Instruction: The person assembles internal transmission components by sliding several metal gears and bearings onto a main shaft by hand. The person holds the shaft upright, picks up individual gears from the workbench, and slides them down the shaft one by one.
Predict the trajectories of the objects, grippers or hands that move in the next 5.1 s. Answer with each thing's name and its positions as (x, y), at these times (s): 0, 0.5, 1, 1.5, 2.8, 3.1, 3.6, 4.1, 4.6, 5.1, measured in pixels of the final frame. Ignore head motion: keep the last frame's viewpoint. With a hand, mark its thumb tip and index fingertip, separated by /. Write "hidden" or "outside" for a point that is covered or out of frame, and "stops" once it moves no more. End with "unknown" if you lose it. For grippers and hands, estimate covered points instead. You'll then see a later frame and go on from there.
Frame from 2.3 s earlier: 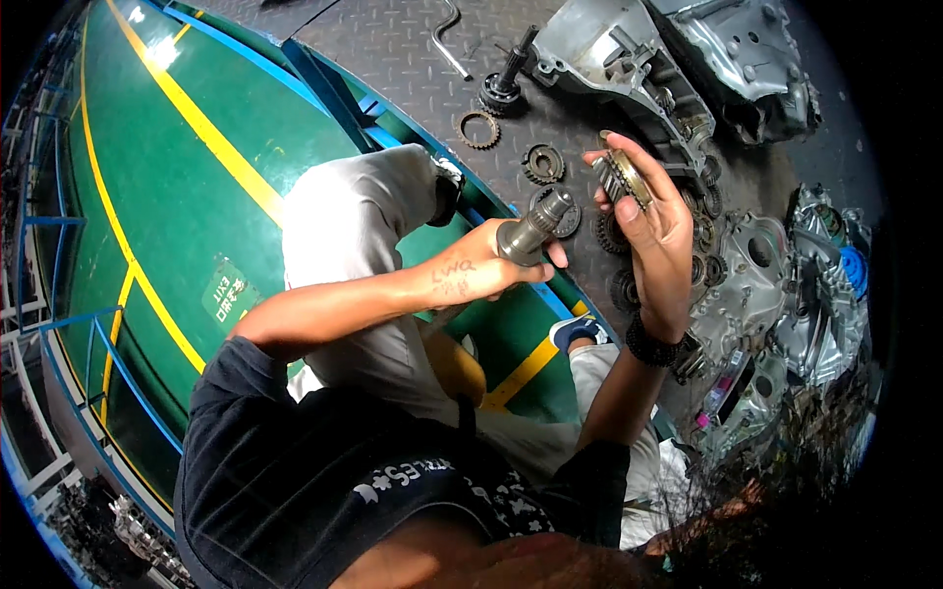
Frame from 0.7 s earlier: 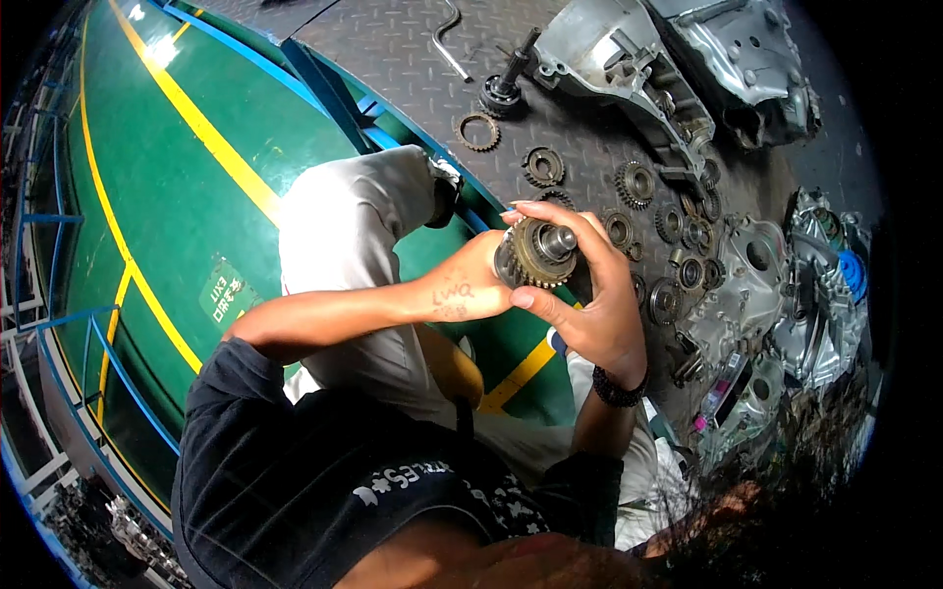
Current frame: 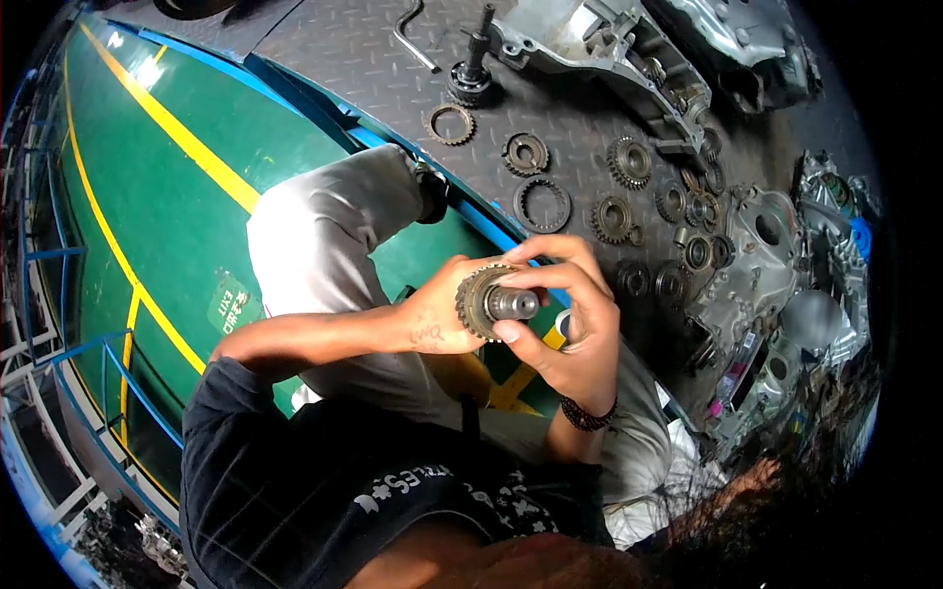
long steel main shaft: (510, 303) (456, 311) (583, 333) (583, 276) (576, 345) (572, 341) (629, 279) (633, 265) (630, 252) (639, 224)
helical gear with brass ring: (483, 302) (458, 312) (564, 340) (589, 269) (629, 281) (630, 273) (613, 292) (617, 281) (617, 271) (600, 258)
splined steel synchronizer hub: (525, 153) (525, 153) (525, 153) (705, 205) (677, 281) (678, 271) (781, 272) (746, 234) (699, 210) (662, 258)
left hand: (511, 333)/(533, 303) (504, 328)/(515, 310) (593, 370)/(603, 359) (632, 314)/(626, 309) (660, 321)/(647, 322) (658, 308)/(624, 312) (642, 330)/(643, 315) (650, 317)/(646, 305) (649, 311)/(646, 284) (645, 292)/(639, 262)
right hand: (502, 329)/(513, 283) (547, 340)/(552, 246) (507, 174)/(525, 125) (722, 230)/(675, 158) (698, 275)/(642, 221) (683, 279)/(652, 202) (786, 314)/(765, 189) (771, 230)/(746, 177) (733, 211)/(681, 174) (649, 284)/(648, 187)

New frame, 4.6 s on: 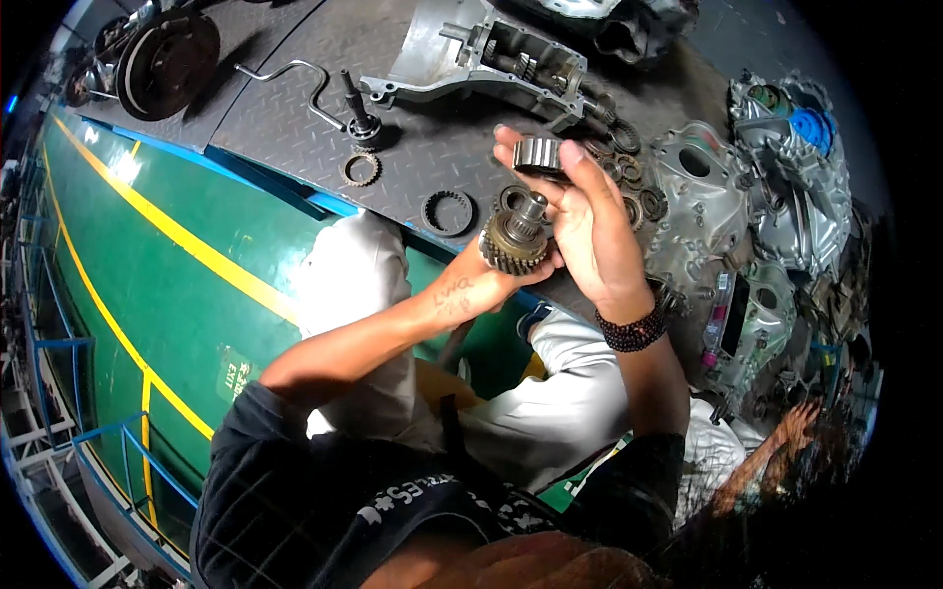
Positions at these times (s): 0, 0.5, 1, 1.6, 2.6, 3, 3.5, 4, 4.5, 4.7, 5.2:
long steel main shaft: (522, 224) (515, 195) (532, 205) (518, 217) (307, 176) (352, 219) (413, 77) (245, 168) (278, 150) (313, 87) (395, 38)
helical gear with brass ring: (514, 244) (490, 236) (505, 248) (483, 255) (313, 209) (351, 212) (409, 132) (224, 149) (276, 143) (318, 139) (381, 107)
splined steel synchronizer hub: (539, 156) (505, 205) (514, 220) (494, 233) (307, 184) (345, 182) (412, 93) (203, 134) (264, 117) (313, 103) (383, 77)
dark steel synchronizer sleeve ring: (448, 212) (448, 212) (448, 212) (448, 212) (443, 215) (496, 152) (621, 115) (432, 190) (398, 189) (373, 190) (373, 190)
thin brass synchronizer ring: (359, 169) (359, 169) (359, 169) (359, 169) (359, 169) (359, 169) (359, 169) (359, 169) (414, 94) (456, 46) (303, 37)
left hand: (556, 270)/(551, 249) (537, 251)/(532, 230) (546, 262)/(541, 236) (520, 265)/(530, 232) (358, 176)/(371, 164) (399, 189)/(413, 192) (476, 114)/(486, 109) (270, 108)/(298, 84) (318, 107)/(341, 100) (370, 104)/(381, 96) (422, 84)/(431, 67)
right hand: (581, 142)/(526, 136) (505, 232)/(491, 158) (503, 224)/(482, 168) (476, 258)/(479, 173) (450, 231)/(436, 178) (553, 110)/(474, 119) (676, 86)/(572, 64) (423, 215)/(424, 164) (389, 169)/(389, 162) (466, 79)/(465, 64) (388, 63)/(334, 39)

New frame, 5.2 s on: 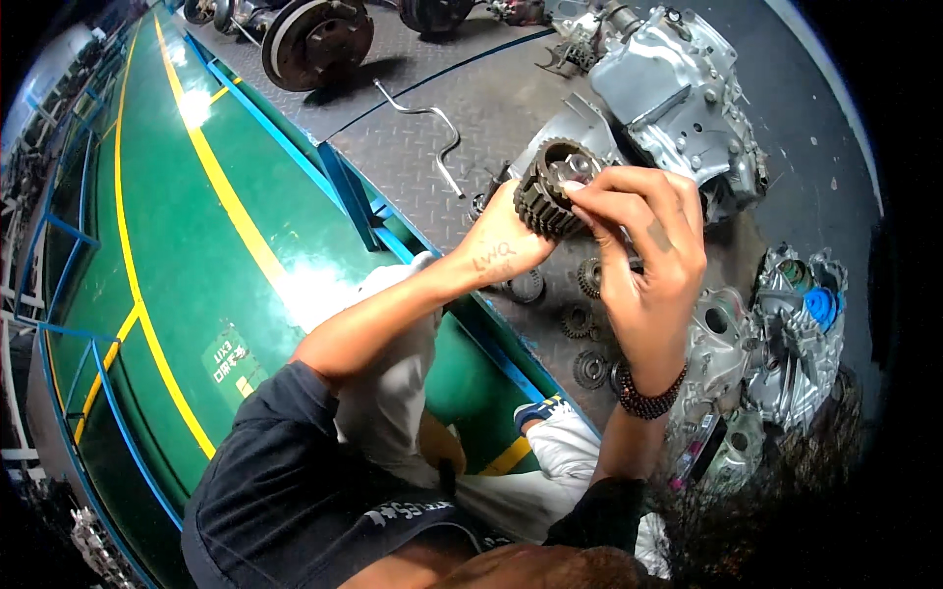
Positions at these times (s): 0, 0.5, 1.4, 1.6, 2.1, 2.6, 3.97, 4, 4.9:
long steel main shaft: (572, 168) (569, 169) (539, 144) (506, 149) (467, 140) hidden (583, 160) stops
helical gear with brass ring: (538, 215) (543, 209) (518, 185) (506, 175) (473, 156) (542, 197) stops
splined steel synchronizer hub: (550, 193) (554, 191) (529, 164) (505, 153) (466, 139) (554, 175) (564, 179) (565, 178) hidden
dark steel synchronizer sleeve ring: (523, 284) (523, 284) (523, 284) (518, 272) (698, 259) (581, 150) (567, 146) stops
thin brass synchronizer ring: (567, 171) (563, 176) (536, 151) (509, 142) (465, 126) hidden hidden hidden hidden
left hand: (576, 215)/(585, 203) (583, 219)/(590, 186) (577, 200)/(570, 188) (541, 187)/(540, 180) (503, 163)/(508, 166) (578, 197)/(584, 176) stops
right hand: (596, 215)/(587, 189) (599, 211)/(610, 152) (584, 219)/(603, 195) (497, 294)/(514, 260) (700, 237)/(654, 194) (543, 162)/(558, 107) (546, 180)/(571, 84) (547, 182)/(570, 81) (542, 172)/(561, 111)

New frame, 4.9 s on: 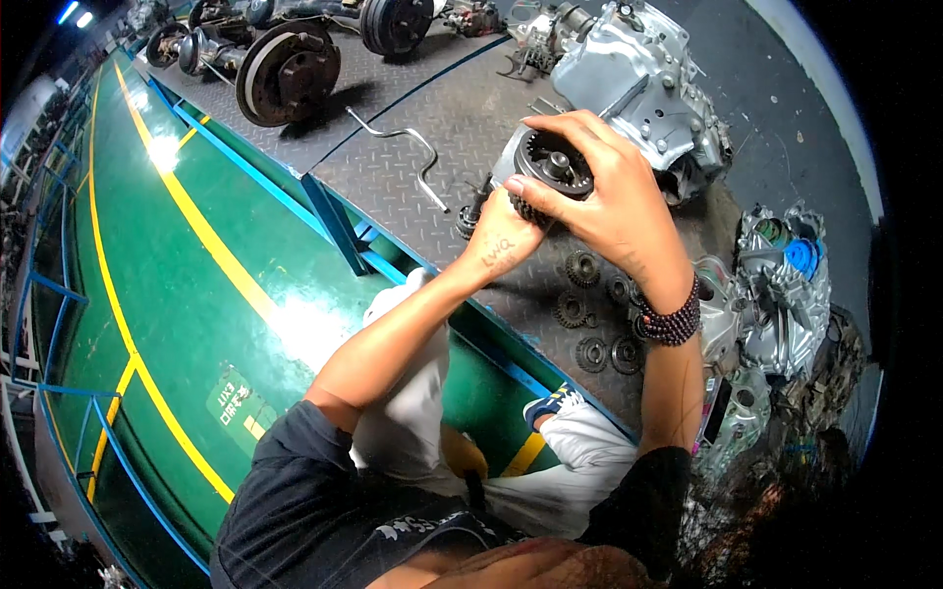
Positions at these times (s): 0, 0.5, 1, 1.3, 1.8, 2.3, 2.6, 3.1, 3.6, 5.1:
right hand: (530, 183)/(539, 126) (513, 181)/(539, 132) (511, 182)/(539, 135) (519, 181)/(539, 137) (526, 188)/(531, 134) (525, 179)/(516, 129) (524, 180)/(519, 139) (522, 184)/(519, 133) (530, 187)/(515, 139) (526, 169)/(525, 132)

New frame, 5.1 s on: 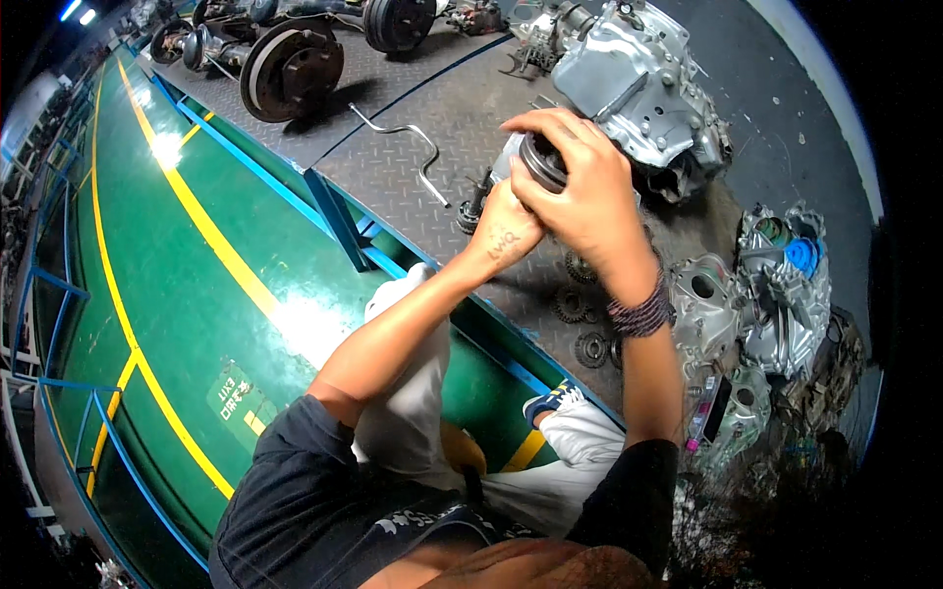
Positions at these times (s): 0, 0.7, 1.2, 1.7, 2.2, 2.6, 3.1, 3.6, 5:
long steel main shaft: hidden (551, 162) (544, 168) (544, 153) (551, 157) (542, 161) (545, 157) (496, 238) (489, 243)
dark steel synchronizer sleeve ring: (545, 159) (551, 161) (558, 168) (549, 154) (554, 162) (538, 173) (542, 171) (503, 170) (462, 174)
thin brass synchronizer ring: hidden hidden hidden hidden hidden (540, 166) (544, 164) (495, 159) (458, 160)
short input shaft with gear and bearing: (471, 211) (471, 211) (471, 211) hidden hidden hidden hidden hidden (584, 252)
left hand: (564, 195)/(569, 178) (566, 197)/(567, 174) (555, 210)/(559, 183) (563, 218)/(492, 128) (551, 206)/(481, 132) (547, 219)/(471, 129) (563, 225)/(504, 121) (533, 196)/(534, 175) (518, 184)/(519, 214)
right hand: (527, 161)/(527, 125) (568, 197)/(594, 102) (541, 202)/(540, 120) (537, 191)/(544, 109) (545, 197)/(559, 119) (537, 205)/(556, 124) (534, 198)/(551, 136) (496, 211)/(531, 140) (591, 245)/(576, 235)

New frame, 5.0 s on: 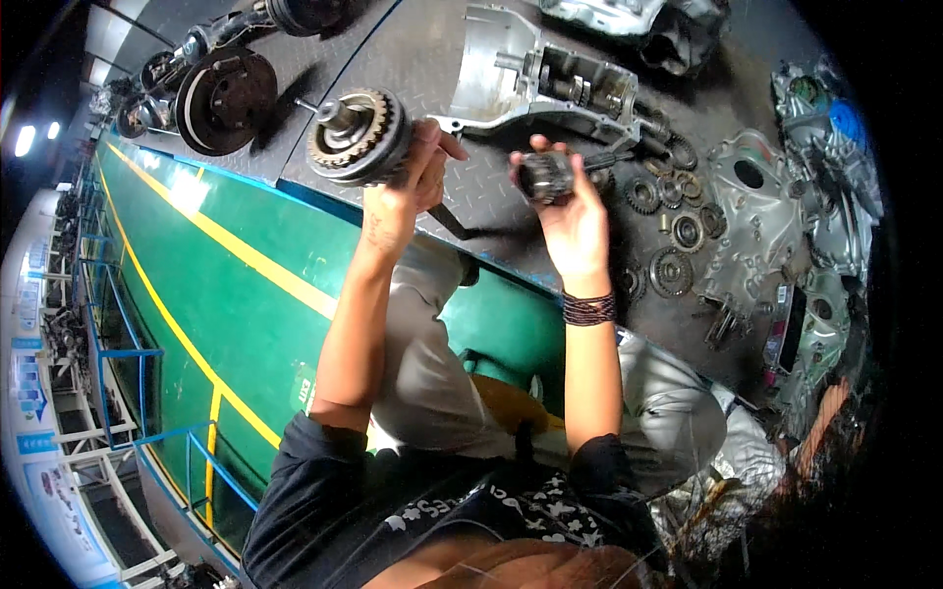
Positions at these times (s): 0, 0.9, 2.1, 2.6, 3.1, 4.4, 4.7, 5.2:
long steel main shaft: (427, 203) (443, 204) (448, 191) (403, 167) (396, 183) (317, 82) (459, 186) (396, 215)
helical gear with brass ring: hidden (444, 149) (407, 119) (356, 120) (315, 123) hidden (448, 148) hidden
dark steel synchronizer sleeve ring: (362, 141) (444, 120) (394, 101) (323, 95) (297, 110) hidden (448, 124) hidden
thin brass synchronizer ring: (351, 130) (443, 105) hidden hidden hidden hidden (446, 111) hidden
short input shaft with gear and bearing: (551, 175) (354, 20) (360, 49) (268, 49) (239, 70) outside (438, 69) (341, 86)
left hand: (432, 123)/(459, 154) (483, 130)/(489, 119) (434, 98)/(456, 126) (387, 100)/(407, 98) (372, 133)/(365, 96) (474, 192)/(452, 131) (309, 58)/outside outside
right hand: (582, 158)/(558, 150) (336, 32)/(340, 55) unknown

